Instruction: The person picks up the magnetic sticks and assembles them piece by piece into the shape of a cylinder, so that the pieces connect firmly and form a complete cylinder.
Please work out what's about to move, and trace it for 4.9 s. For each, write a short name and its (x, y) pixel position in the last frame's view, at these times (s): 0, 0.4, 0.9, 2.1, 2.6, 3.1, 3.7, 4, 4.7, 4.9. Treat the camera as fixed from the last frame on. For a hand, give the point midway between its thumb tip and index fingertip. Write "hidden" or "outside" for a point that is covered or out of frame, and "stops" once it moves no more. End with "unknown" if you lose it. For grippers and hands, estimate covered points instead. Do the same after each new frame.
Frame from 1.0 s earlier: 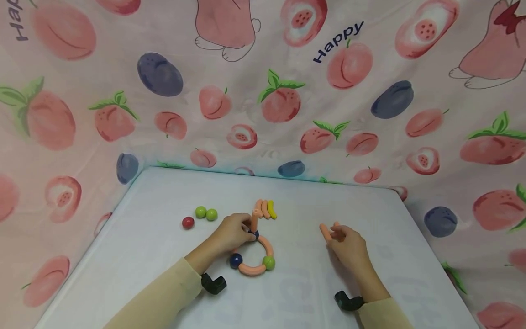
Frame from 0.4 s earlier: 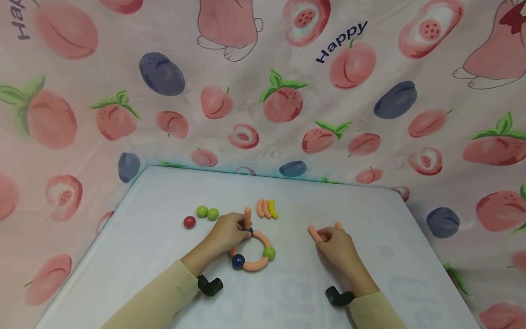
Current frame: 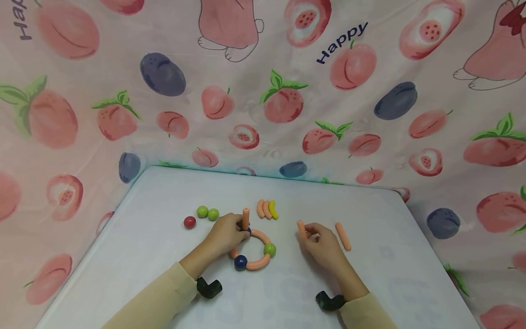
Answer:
straight peach magnetic stick: (302, 231) (288, 232) (274, 235) (269, 227) (266, 223) (264, 223) (263, 222) stops
straight peach magnetic stick: (344, 237) (344, 237) (344, 237) (344, 237) (343, 234) (343, 232) (327, 231) (308, 234) (281, 243) (280, 244)
left hand: (251, 230) (250, 231) (249, 231) (242, 233) (239, 239) (239, 244) (240, 250) (243, 253) (247, 257) (248, 258)
right hand: (302, 232) (286, 232) (275, 236) (300, 231) (328, 228) (342, 226) (329, 234) (307, 234) (280, 245) (279, 247)

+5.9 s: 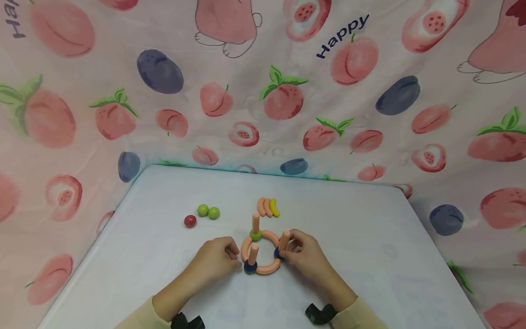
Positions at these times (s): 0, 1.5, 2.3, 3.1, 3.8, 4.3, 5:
magnetic ring structure with balls and posts: (261, 252) (258, 251) (258, 250) (256, 249) (252, 247) (250, 247) (246, 248)
straight peach magnetic stick: (256, 223) (249, 223) (251, 224) (247, 224) (242, 224) (237, 226) (232, 227)
straight peach magnetic stick: (284, 242) (279, 237) (278, 237) (276, 233) (273, 229) (269, 227) (264, 226)
red magnetic ball: (190, 221) (232, 209) (253, 209) (248, 212) (243, 212) (238, 213) (232, 214)
green magnetic ball: (203, 211) (203, 211) (203, 211) (203, 211) (204, 210) (205, 206) (230, 194)
left hand: (241, 259) (235, 208) (257, 208) (238, 210) (208, 210) (209, 203) (235, 192)
right hand: (281, 246) (276, 242) (276, 242) (274, 239) (271, 236) (267, 234) (263, 233)

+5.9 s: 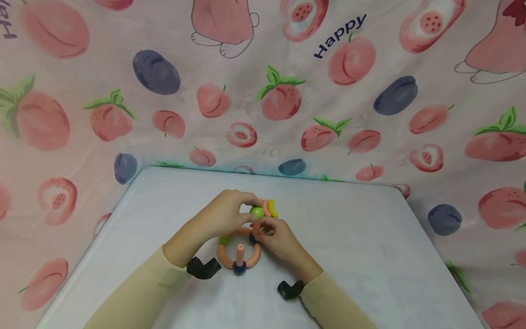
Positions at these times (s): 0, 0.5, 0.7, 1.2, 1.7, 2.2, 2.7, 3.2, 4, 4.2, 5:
straight peach magnetic stick: hidden hidden hidden (224, 229) (224, 229) (227, 230) (231, 226) (232, 224) (236, 223) stops
straight peach magnetic stick: (256, 227) (256, 226) (256, 227) (257, 227) (257, 228) (258, 231) (259, 236) (260, 236) (262, 237) stops
red magnetic ball: hidden hidden hidden (224, 215) (224, 216) (228, 217) (231, 214) (233, 211) (238, 210) stops
green magnetic ball: (256, 214) (258, 212) (258, 213) (259, 213) (260, 215) (261, 217) (262, 222) (263, 223) (265, 223) stops
left hand: (262, 213) (264, 211) (258, 204) (213, 197) (228, 234) (231, 234) (234, 231) (236, 229) (239, 229) stops
right hand: (255, 232) (254, 232) (254, 232) (255, 234) (255, 235) (256, 236) (258, 242) (277, 219) (277, 215) (282, 214) (268, 196)

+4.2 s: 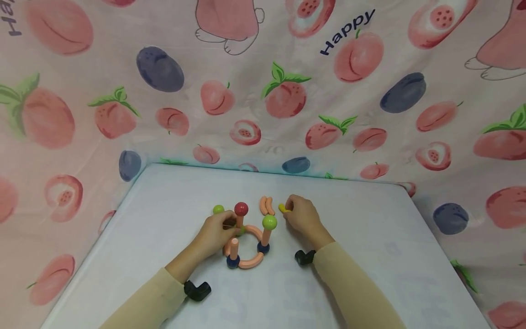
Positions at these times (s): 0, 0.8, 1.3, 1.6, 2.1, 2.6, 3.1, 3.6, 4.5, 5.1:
straight peach magnetic stick: (240, 221) (242, 222) (244, 221) (246, 220) (248, 219) (249, 219) (255, 221) stops
straight peach magnetic stick: (266, 236) (268, 238) (269, 239) (269, 239) (270, 241) (271, 244) stops
red magnetic ball: (241, 209) (244, 210) (246, 209) (248, 209) (250, 207) (251, 206) (257, 208) stops
green magnetic ball: (270, 222) (272, 224) (273, 225) (273, 225) (274, 229) (276, 231) (279, 236) stops
green magnetic ball: (219, 210) (219, 210) (219, 210) (219, 210) (219, 210) (219, 210) (219, 210) (218, 210) (238, 226) (239, 232)
curved yellow magnetic stick: (284, 209) (270, 200) (268, 204) (268, 206) (268, 209) (269, 213) (274, 217) stops
left hand: (244, 227) (247, 227) (248, 226) (249, 226) (252, 225) (253, 225) (252, 222) (223, 208) (247, 225) (249, 233)
right hand: (286, 212) (273, 194) (269, 199) (269, 201) (269, 205) (270, 207) stops

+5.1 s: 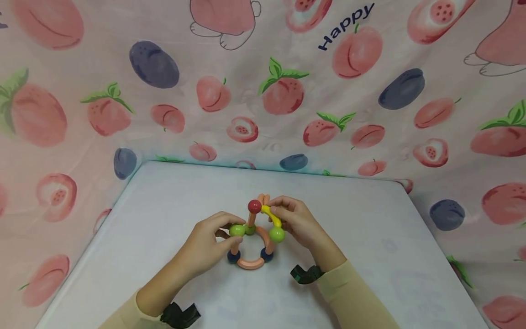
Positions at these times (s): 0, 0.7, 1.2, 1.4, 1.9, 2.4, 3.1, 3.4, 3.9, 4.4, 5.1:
straight peach magnetic stick: (251, 219) (252, 220) (252, 220) (252, 220) (255, 220) (262, 222) (267, 224) (267, 225) hidden hidden hidden
straight peach magnetic stick: (270, 246) (271, 246) (272, 246) (271, 246) (268, 250) (263, 256) (251, 255) (245, 253) stops
red magnetic ball: (255, 207) (255, 207) (255, 207) (255, 207) (259, 207) (265, 209) (271, 212) stops
green magnetic ball: (277, 235) (277, 235) (277, 235) (276, 235) (274, 239) (268, 245) (254, 243) (246, 241) stops
green magnetic ball: (237, 231) (238, 231) (237, 232) (237, 233) (236, 227) (234, 217) (237, 209) (238, 206) stops
curved yellow magnetic stick: (271, 215) (273, 215) (272, 214) (272, 214) (275, 218) (277, 226) (272, 232) (267, 234) stops
curved peach magnetic stick: (266, 199) (266, 199) (266, 199) (266, 199) (266, 199) (266, 199) (266, 199) (266, 199) (266, 199) (266, 199) (277, 208)
left hand: (246, 231) (242, 244) (239, 249) (239, 252) (237, 246) (237, 237) (239, 227) (240, 223) stops
right hand: (269, 207) (273, 206) (255, 223) (251, 222) (255, 225) (260, 226) (267, 229) (270, 229) (269, 230) (271, 211) (281, 211)

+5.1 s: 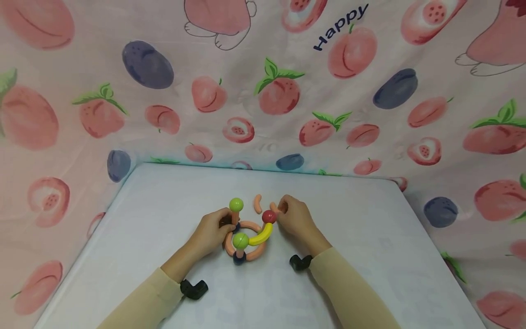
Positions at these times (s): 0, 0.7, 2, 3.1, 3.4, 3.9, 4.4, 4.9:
curved peach magnetic stick: (275, 208) (262, 192) (258, 202) stops
left hand: (238, 223) (239, 223) (239, 221) (239, 222) (239, 222) (239, 222) (232, 223) (244, 256)
right hand: (278, 211) (268, 192) (263, 200) (261, 201) (260, 201) (272, 216) (266, 230) (265, 233)

